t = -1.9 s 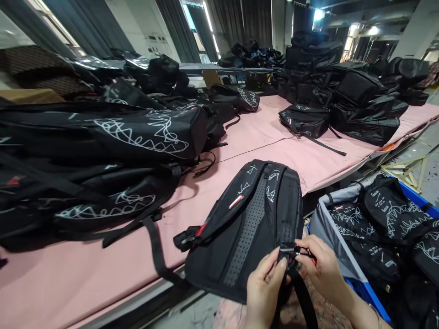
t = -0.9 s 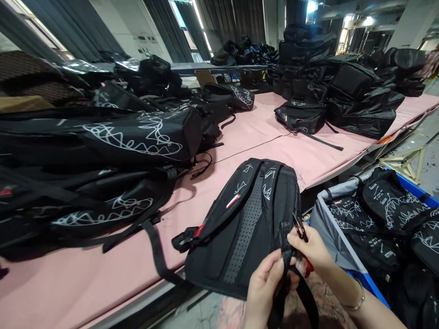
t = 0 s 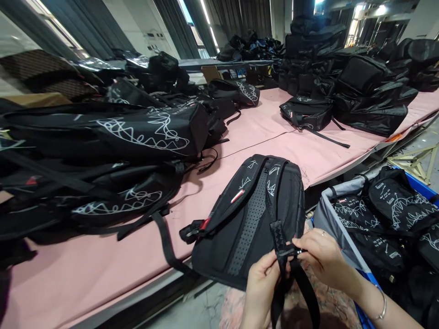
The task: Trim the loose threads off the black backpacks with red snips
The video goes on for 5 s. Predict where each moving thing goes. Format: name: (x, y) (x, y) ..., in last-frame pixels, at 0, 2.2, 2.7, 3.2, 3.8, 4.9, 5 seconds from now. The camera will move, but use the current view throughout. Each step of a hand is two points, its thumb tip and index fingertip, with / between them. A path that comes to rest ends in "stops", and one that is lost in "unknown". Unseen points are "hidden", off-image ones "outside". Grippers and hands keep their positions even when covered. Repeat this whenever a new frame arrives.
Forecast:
black backpack with white scribble print: (251, 222) (228, 203) (226, 205) (234, 207) (233, 209) (230, 211) (230, 211)
red thread snips: (302, 250) (291, 235) (304, 234) (302, 226) (298, 223) (293, 234) (292, 234)
left hand: (288, 259)/(288, 248) (263, 183)/(261, 175) (282, 208)/(281, 205) (288, 214)/(284, 220) (277, 231)/(277, 219) (278, 230)/(280, 231) (278, 230)/(280, 231)
right hand: (301, 255)/(292, 246) (288, 223)/(281, 224) (300, 225)/(294, 227) (297, 215)/(292, 219) (291, 212)/(293, 220) (291, 232)/(287, 229) (290, 232)/(287, 230)

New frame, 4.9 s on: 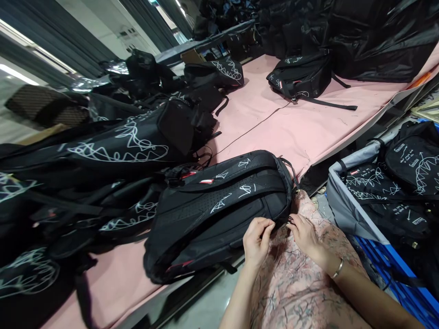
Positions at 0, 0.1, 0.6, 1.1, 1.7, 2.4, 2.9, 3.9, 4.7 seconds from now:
red thread snips: (293, 224) (292, 224) (290, 223) (292, 227) (292, 230) (286, 237) (290, 247) (287, 254) (286, 256)
left hand: (271, 226)/(274, 226) (271, 227)/(275, 226) (272, 227)/(275, 227) (269, 238)/(259, 230) (264, 241)/(268, 237) (265, 234)/(269, 230) (257, 235)/(261, 237) (256, 236)/(259, 238) (255, 237)/(258, 240)
right hand: (291, 223)/(287, 219) (289, 224)/(286, 220) (287, 223)/(284, 220) (289, 221)/(285, 219) (282, 222)/(282, 220) (272, 232)/(272, 237) (283, 234)/(280, 244) (275, 234)/(276, 250) (274, 234)/(273, 251)

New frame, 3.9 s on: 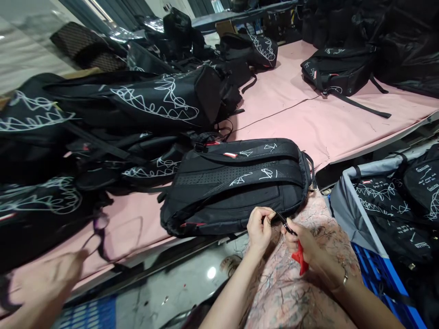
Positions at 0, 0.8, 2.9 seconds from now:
red thread snips: (294, 239) (294, 241) (305, 240)
left hand: (269, 215)/(271, 218) (269, 215)/(271, 219) (207, 275)/(210, 267)
right hand: (286, 218)/(284, 233) (285, 218)/(281, 233) (300, 225)/(301, 234)

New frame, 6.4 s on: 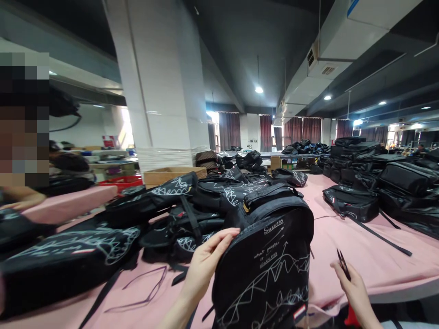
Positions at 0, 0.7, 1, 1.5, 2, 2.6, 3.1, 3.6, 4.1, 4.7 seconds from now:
black backpack with white scribble print: (265, 265) (265, 258) (254, 247) (254, 236) (257, 235) (259, 237) (260, 240) (261, 243) (255, 250) (271, 235)
red thread snips: (345, 270) (318, 224) (317, 241) (303, 208) (310, 212) (312, 213) (306, 214) (300, 213) (298, 232) (310, 192)
left hand: (231, 236)/(237, 234) (243, 236)/(234, 207) (225, 214)/(234, 197) (236, 192)/(238, 183) (298, 206)/(299, 209) (286, 203)/(295, 204) (284, 200)/(284, 206) (285, 199)/(287, 206) (223, 187)/(224, 184) (276, 260)/(276, 228)
right hand: (333, 265)/(333, 265) (309, 220)/(308, 219) (303, 237)/(300, 236) (291, 197)/(293, 196) (302, 203)/(300, 203) (305, 213)/(306, 211) (304, 217)/(302, 214) (302, 215)/(300, 218) (295, 235)/(291, 219) (303, 185)/(304, 186)

